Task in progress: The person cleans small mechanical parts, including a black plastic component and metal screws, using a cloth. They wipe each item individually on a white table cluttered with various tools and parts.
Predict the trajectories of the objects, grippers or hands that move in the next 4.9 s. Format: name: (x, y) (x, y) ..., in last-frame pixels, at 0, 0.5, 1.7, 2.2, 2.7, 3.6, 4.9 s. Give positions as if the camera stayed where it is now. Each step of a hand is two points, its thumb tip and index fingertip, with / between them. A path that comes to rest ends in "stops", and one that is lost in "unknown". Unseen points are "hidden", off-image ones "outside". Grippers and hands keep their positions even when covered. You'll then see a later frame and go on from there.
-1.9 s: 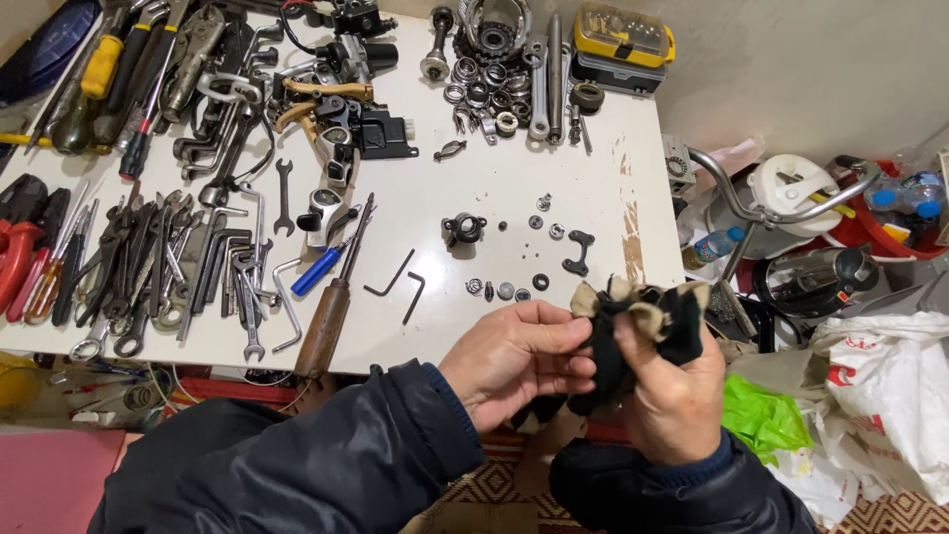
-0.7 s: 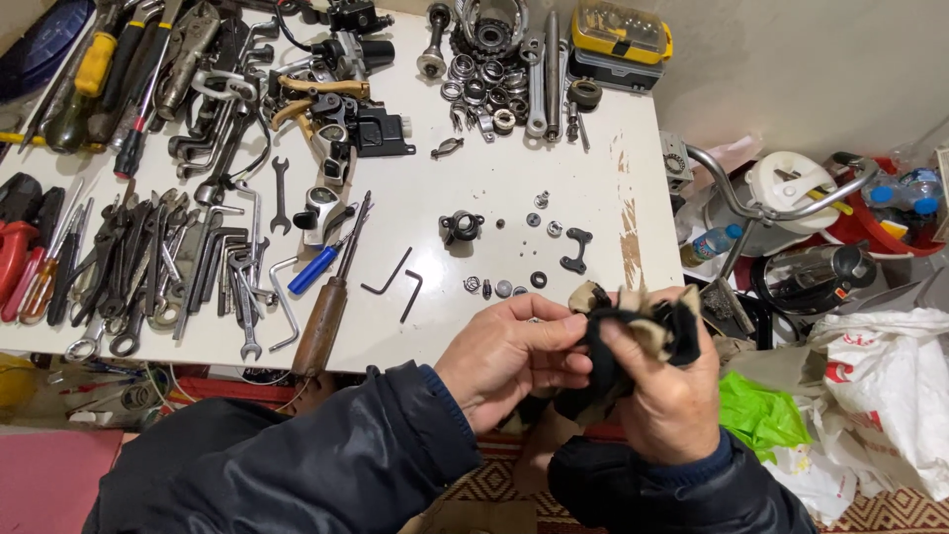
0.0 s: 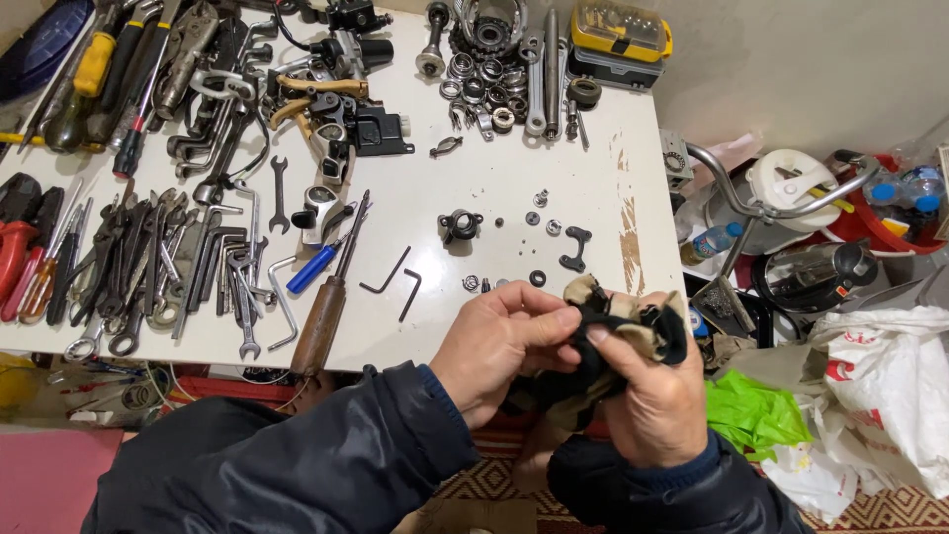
black and beige striped cloth: (611, 344) (617, 339) (611, 338) (602, 359) (597, 371) (582, 385) (599, 346)
small black lever arm: hidden (580, 302) (583, 308) hidden hidden hidden (555, 326)
left hand: (577, 316)/(560, 317) (576, 310)/(566, 303) (572, 318)/(579, 315) (581, 341)/(582, 327) (576, 343)/(583, 351) (559, 365)/(573, 365) (551, 324)/(563, 319)
right hand: (593, 333)/(628, 322) (647, 297)/(661, 284) (604, 317)/(618, 290) (594, 348)/(587, 311) (628, 373)/(587, 322) (593, 384)/(580, 350) (617, 317)/(598, 301)

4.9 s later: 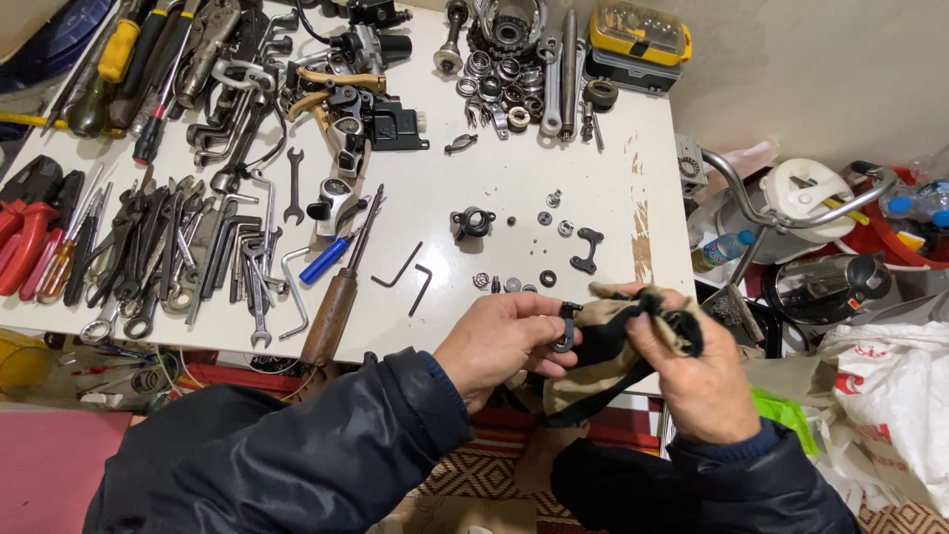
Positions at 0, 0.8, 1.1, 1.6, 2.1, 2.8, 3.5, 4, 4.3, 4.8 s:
black and beige striped cloth: (611, 347) (598, 351) (605, 370) (616, 356) (619, 359) (618, 356) (640, 338) (631, 343) (596, 347) (599, 368)
small black lever arm: (566, 326) hidden hidden (594, 329) (600, 323) (611, 350) (620, 373) (591, 323) hidden hidden
left hand: (563, 323)/(574, 320) (565, 326)/(577, 301) (581, 317)/(588, 329) (583, 320)/(582, 334) (588, 325)/(586, 334) (587, 325)/(585, 343) (603, 349)/(604, 358) (574, 310)/(578, 318) (570, 310)/(576, 319) (579, 325)/(594, 319)
right hand: (631, 319)/(611, 302) (583, 349)/(587, 305) (592, 352)/(599, 320) (626, 319)/(640, 295) (599, 343)/(597, 317) (602, 335)/(607, 324) (662, 285)/(620, 293) (701, 282)/(653, 294) (609, 366)/(604, 304) (628, 358)/(608, 335)

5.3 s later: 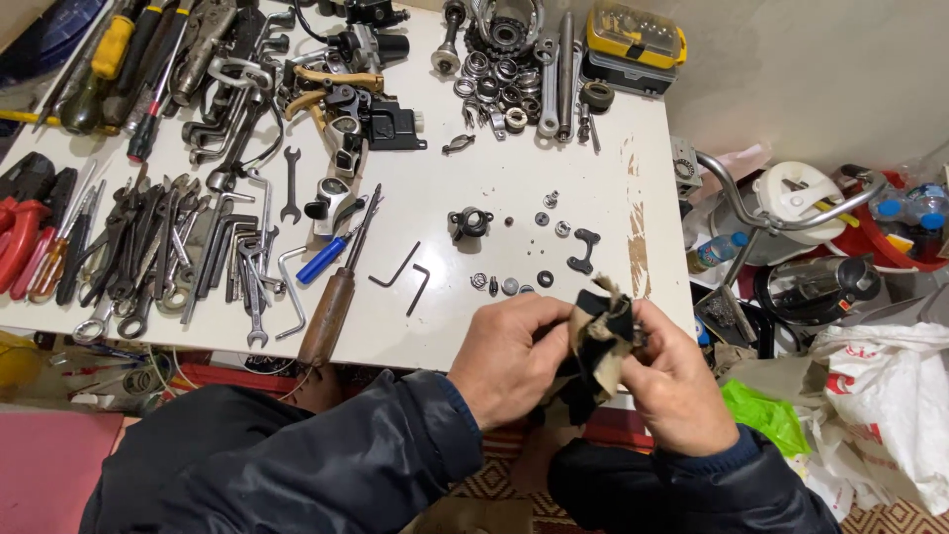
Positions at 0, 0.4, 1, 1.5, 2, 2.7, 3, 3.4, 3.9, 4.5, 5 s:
black and beige striped cloth: (596, 344) (596, 358) (605, 347) (603, 344) (608, 346) (607, 346) (603, 335) (596, 340) (587, 342) (584, 335) (622, 325)
left hand: (572, 324)/(583, 338) (589, 331)/(579, 338) (578, 328)/(576, 347) (586, 329)/(578, 337) (572, 319)/(565, 353) (571, 323)/(573, 327) (565, 347)/(579, 328) (578, 347)/(588, 349) (574, 369)/(574, 345) (569, 344)/(583, 313) (570, 314)/(574, 328)
right hand: (599, 352)/(594, 331) (608, 328)/(602, 300) (611, 341)/(609, 313) (611, 356)/(612, 314) (607, 347)/(613, 303) (615, 332)/(611, 296) (599, 339)/(602, 320) (614, 341)/(617, 314) (612, 332)/(609, 300) (616, 335)/(606, 311) (644, 307)/(650, 278)

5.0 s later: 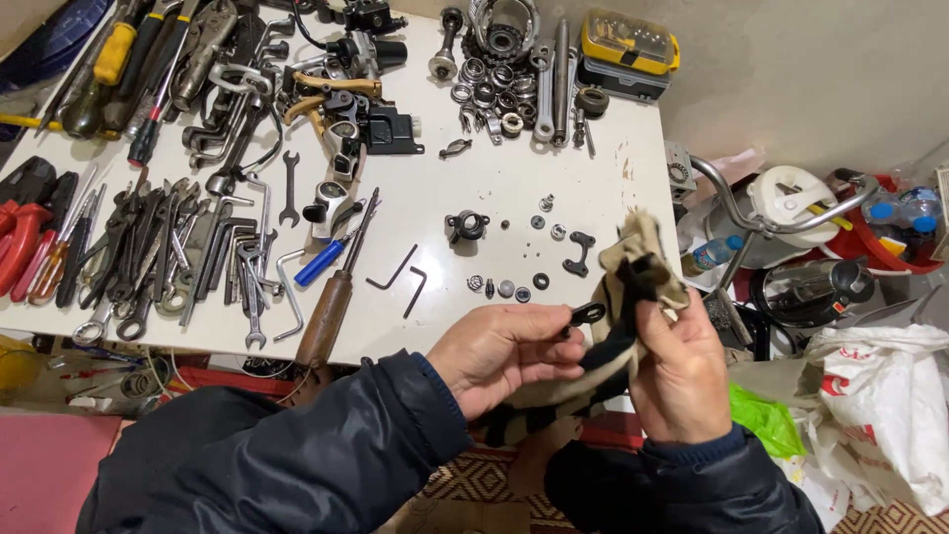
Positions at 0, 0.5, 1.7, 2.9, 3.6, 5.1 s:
black and beige striped cloth: (620, 323) (592, 362) (593, 375) (609, 378) (588, 354) (586, 366)
left hand: (568, 313)/(573, 327) (577, 339)/(570, 347) (585, 344)/(577, 357) (585, 344)/(591, 357) (568, 316)/(583, 343) (580, 329)/(579, 374)
right hand: (642, 306)/(647, 278) (604, 348)/(593, 331) (611, 355)/(592, 340) (616, 344)/(612, 341) (606, 352)/(584, 320) (598, 360)/(581, 339)

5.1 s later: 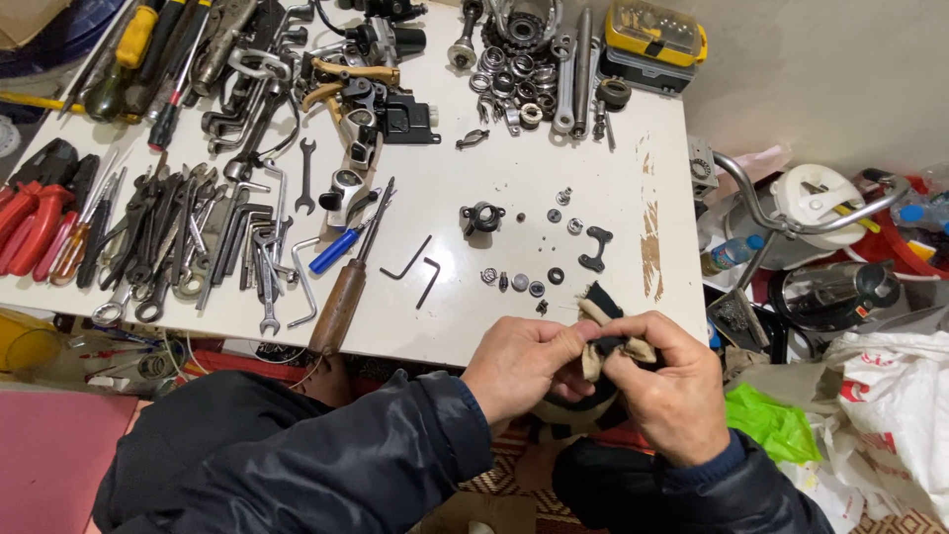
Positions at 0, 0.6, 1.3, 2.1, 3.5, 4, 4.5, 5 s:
black and beige striped cloth: (601, 362) (615, 326) (608, 329) (606, 335) (607, 345) (611, 348) stops
left hand: (596, 324)/(594, 370) (590, 321)/(594, 345) (598, 347)/(593, 320) (608, 349)/(595, 341) (586, 331)/(605, 312) (590, 340)/(604, 328) (592, 345)/(603, 331) (591, 335)/(610, 316)
right hand: (613, 357)/(596, 334) (628, 328)/(625, 310) (619, 333)/(611, 311) (613, 333)/(619, 327) (617, 330)/(617, 318) (622, 339)/(629, 321) (619, 334)/(630, 315) (629, 330)/(630, 311)

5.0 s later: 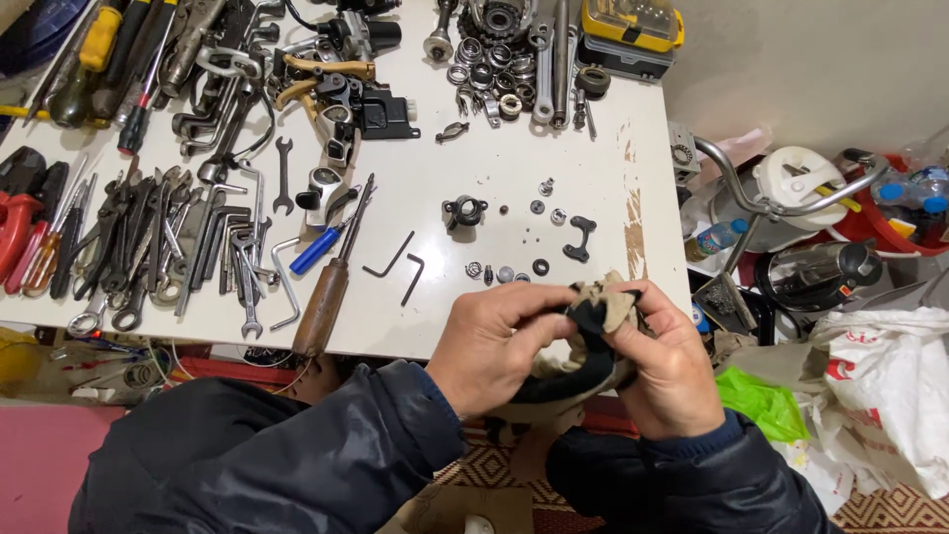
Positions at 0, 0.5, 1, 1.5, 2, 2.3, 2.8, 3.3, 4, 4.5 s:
black and beige striped cloth: (593, 335) (581, 334) (588, 341) (595, 339) (597, 341) (581, 351) (593, 348) (590, 342) (594, 348) (591, 357)
small black lever arm: hidden (553, 287) (569, 295) (578, 311) (582, 310) (566, 327) (572, 311) (584, 316) (572, 316) (584, 317)
left hand: (566, 324)/(583, 304) (540, 286)/(549, 270) (562, 305)/(578, 298) (567, 328)/(568, 293) (565, 335)/(576, 281) (559, 320)/(569, 276) (557, 315)/(563, 274) (562, 321)/(575, 284) (564, 319)/(568, 289) (582, 332)/(591, 303)
right hand: (605, 317)/(606, 299) (592, 320)/(600, 300) (571, 333)/(574, 295) (611, 294)/(607, 296) (597, 307)/(600, 304) (589, 323)/(597, 305) (625, 298)/(626, 288) (606, 309)/(614, 298) (621, 305)/(622, 289) (597, 319)/(587, 304)

